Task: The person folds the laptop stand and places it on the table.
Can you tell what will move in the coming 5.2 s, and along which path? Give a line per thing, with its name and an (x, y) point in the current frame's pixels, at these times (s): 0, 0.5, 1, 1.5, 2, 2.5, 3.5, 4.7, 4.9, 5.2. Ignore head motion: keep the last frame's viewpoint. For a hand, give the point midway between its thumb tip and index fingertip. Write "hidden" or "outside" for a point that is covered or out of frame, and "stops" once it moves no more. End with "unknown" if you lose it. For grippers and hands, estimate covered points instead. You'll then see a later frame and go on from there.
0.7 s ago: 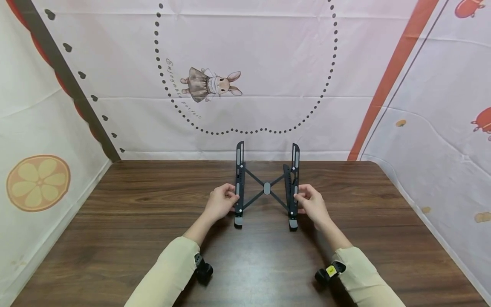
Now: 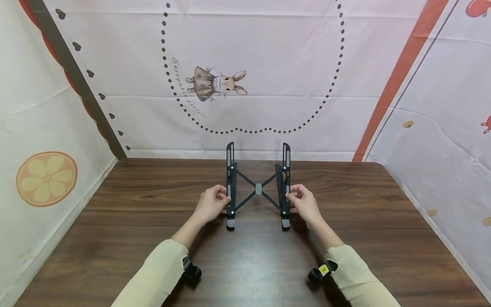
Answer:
black folding laptop stand: (259, 188) (252, 188) (247, 190) (247, 189) (247, 189) (248, 189) (248, 187) (249, 183) stops
left hand: (226, 196) (219, 197) (215, 196) (215, 196) (215, 197) (216, 196) (219, 197) (223, 196) stops
right hand: (285, 192) (279, 193) (274, 195) (274, 195) (274, 195) (274, 194) (271, 194) (268, 194) stops

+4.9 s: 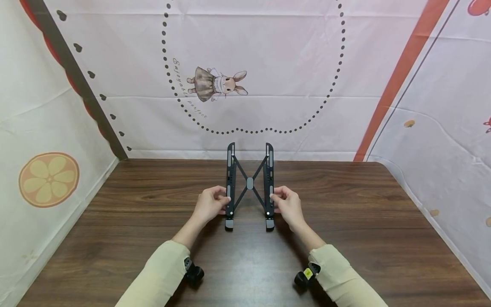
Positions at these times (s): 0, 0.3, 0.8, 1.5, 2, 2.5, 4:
left hand: (225, 196) (227, 196) (231, 196) (234, 197) (236, 197) (237, 198) (245, 198)
right hand: (268, 194) (266, 194) (264, 195) (261, 194) (259, 195) (255, 195) (255, 195)

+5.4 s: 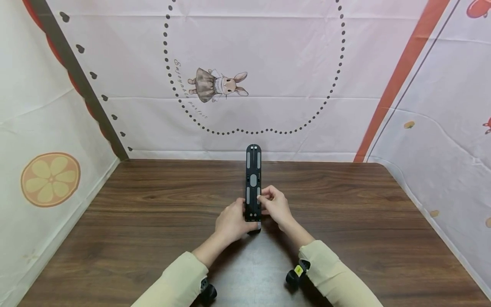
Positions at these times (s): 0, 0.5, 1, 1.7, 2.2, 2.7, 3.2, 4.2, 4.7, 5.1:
left hand: (249, 215) (253, 219) (252, 219) (239, 217) (234, 217) (229, 213) (225, 212) (220, 206) stops
right hand: (256, 196) (256, 196) (256, 196) (248, 198) (245, 198) (243, 199) (259, 181) (267, 158) stops

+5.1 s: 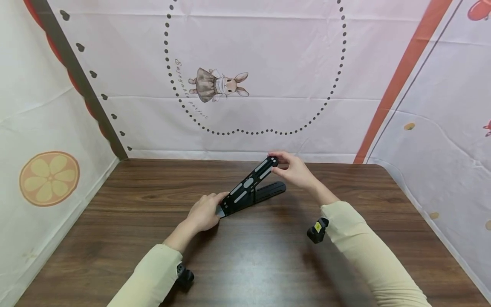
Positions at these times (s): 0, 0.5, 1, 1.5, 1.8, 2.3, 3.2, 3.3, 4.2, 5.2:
left hand: (219, 205) (214, 211) (214, 209) (213, 204) (210, 200) (210, 196) (210, 189) (210, 189) (229, 188) (229, 188)
right hand: (267, 162) (267, 162) (268, 162) (271, 164) (272, 165) (272, 168) (272, 169) (271, 169) (272, 168) (276, 179)

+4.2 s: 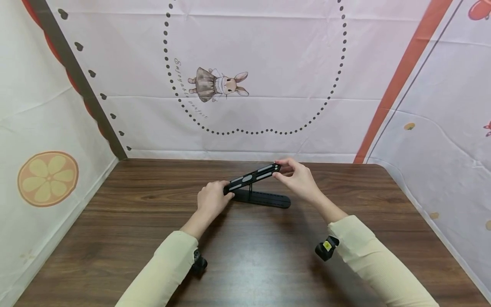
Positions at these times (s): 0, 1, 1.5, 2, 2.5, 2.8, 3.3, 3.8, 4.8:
right hand: (272, 168) (276, 179) (279, 200) (279, 202) (280, 205) (280, 208) (280, 213) (278, 217) (272, 224)

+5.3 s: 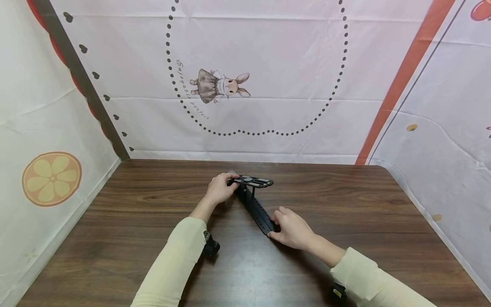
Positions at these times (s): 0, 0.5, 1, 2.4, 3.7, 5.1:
left hand: (235, 180) (235, 179) (235, 179) (240, 177) (248, 177) (245, 176)
right hand: (268, 230) (265, 233) (263, 231) (262, 230) (261, 229) (254, 231)

